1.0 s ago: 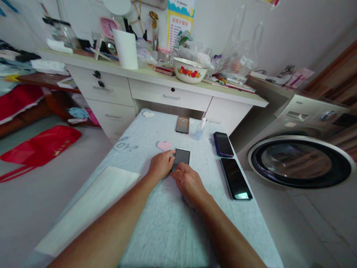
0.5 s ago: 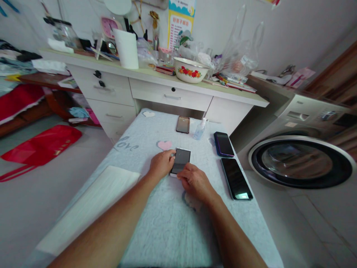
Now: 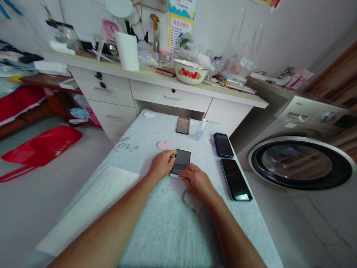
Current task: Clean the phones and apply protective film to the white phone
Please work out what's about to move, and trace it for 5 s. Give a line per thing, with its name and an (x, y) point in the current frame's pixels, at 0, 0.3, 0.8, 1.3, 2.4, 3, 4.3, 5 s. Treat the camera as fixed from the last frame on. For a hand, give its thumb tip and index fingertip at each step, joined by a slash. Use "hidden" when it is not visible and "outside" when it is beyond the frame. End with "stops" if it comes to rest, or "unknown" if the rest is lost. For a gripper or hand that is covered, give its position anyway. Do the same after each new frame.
white smartphone: (181, 163) (184, 161) (183, 161) (183, 160) stops
left hand: (173, 159)/(177, 155) (173, 166)/(180, 154) (180, 178)/(180, 153) (179, 176)/(182, 152) stops
right hand: (184, 177)/(179, 178) (188, 174)/(183, 174) (186, 172)/(183, 173) (178, 172)/(175, 176) (185, 170)/(180, 170) (182, 170)/(177, 173) (189, 171)/(183, 172) (184, 170)/(178, 173)

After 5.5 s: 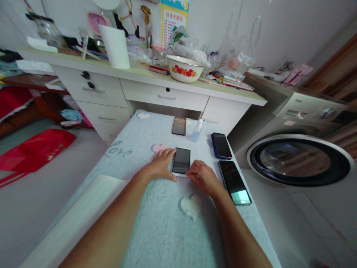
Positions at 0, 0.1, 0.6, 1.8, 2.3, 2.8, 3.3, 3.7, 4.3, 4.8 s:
left hand: (174, 180)/(177, 151) (174, 180)/(177, 151) (175, 180)/(177, 151) (175, 180)/(176, 155) (176, 180)/(176, 156) (175, 184)/(174, 161) (175, 185)/(174, 161) (176, 186)/(171, 168) (174, 189)/(170, 173) (175, 187)/(175, 155)
right hand: (191, 175)/(186, 177) (191, 173)/(186, 175) (190, 164)/(186, 164) (190, 162)/(186, 161) (190, 163)/(186, 163) (188, 169)/(184, 169) (189, 164)/(186, 164) (191, 155)/(190, 155) (191, 163)/(186, 163) (190, 158)/(188, 159)

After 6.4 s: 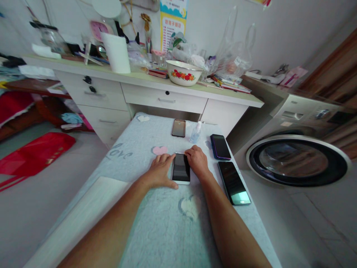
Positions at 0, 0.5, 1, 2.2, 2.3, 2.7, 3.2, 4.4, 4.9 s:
right hand: (186, 153)/(185, 154) (190, 153)/(188, 154) (183, 153)/(181, 154) (187, 153)/(185, 155) (185, 153)/(183, 155) (181, 154)/(179, 155) (189, 154)/(187, 156) (180, 155)/(176, 155) (186, 154)/(185, 157)

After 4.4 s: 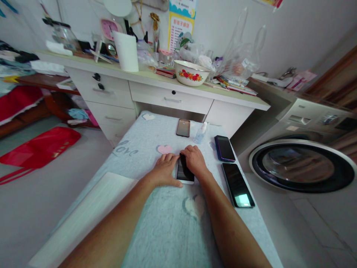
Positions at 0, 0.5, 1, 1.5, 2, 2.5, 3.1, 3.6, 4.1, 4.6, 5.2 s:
right hand: (185, 154)/(181, 154) (191, 154)/(189, 156) (184, 155)/(179, 155) (186, 155)/(182, 155) (185, 155)/(181, 156) (186, 155)/(183, 156) (184, 155)/(180, 156) (194, 156)/(190, 158) (196, 156)/(193, 157) (187, 155)/(184, 156) (186, 159)/(178, 157)

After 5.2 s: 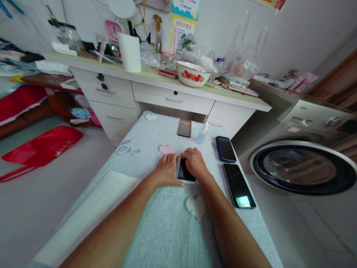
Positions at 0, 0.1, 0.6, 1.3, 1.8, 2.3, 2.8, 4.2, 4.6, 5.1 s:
right hand: (187, 159)/(180, 157) (187, 160)/(179, 159) (186, 159)/(180, 160) (184, 174)/(179, 177) (183, 177)/(179, 182) (184, 182)/(177, 187) (183, 184)/(179, 186) (198, 181)/(194, 185) (201, 180)/(195, 184) (197, 177)/(191, 181)

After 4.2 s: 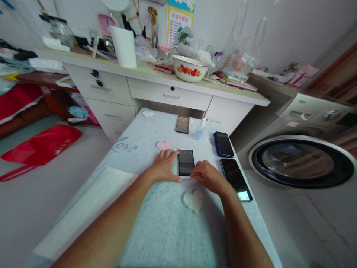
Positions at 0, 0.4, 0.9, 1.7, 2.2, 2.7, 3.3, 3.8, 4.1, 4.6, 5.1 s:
left hand: (180, 182)/(180, 153) (179, 181)/(180, 153) (180, 180)/(178, 158) (176, 181)/(173, 169) stops
right hand: (196, 175)/(191, 180) (198, 175)/(193, 179) (194, 173)/(189, 177) (194, 170)/(189, 173) (179, 175)/(177, 178) (185, 175)/(182, 179) (191, 166)/(187, 168) (192, 152)/(188, 153) (191, 154)/(188, 155) (190, 174)/(185, 177) (190, 155)/(187, 157)

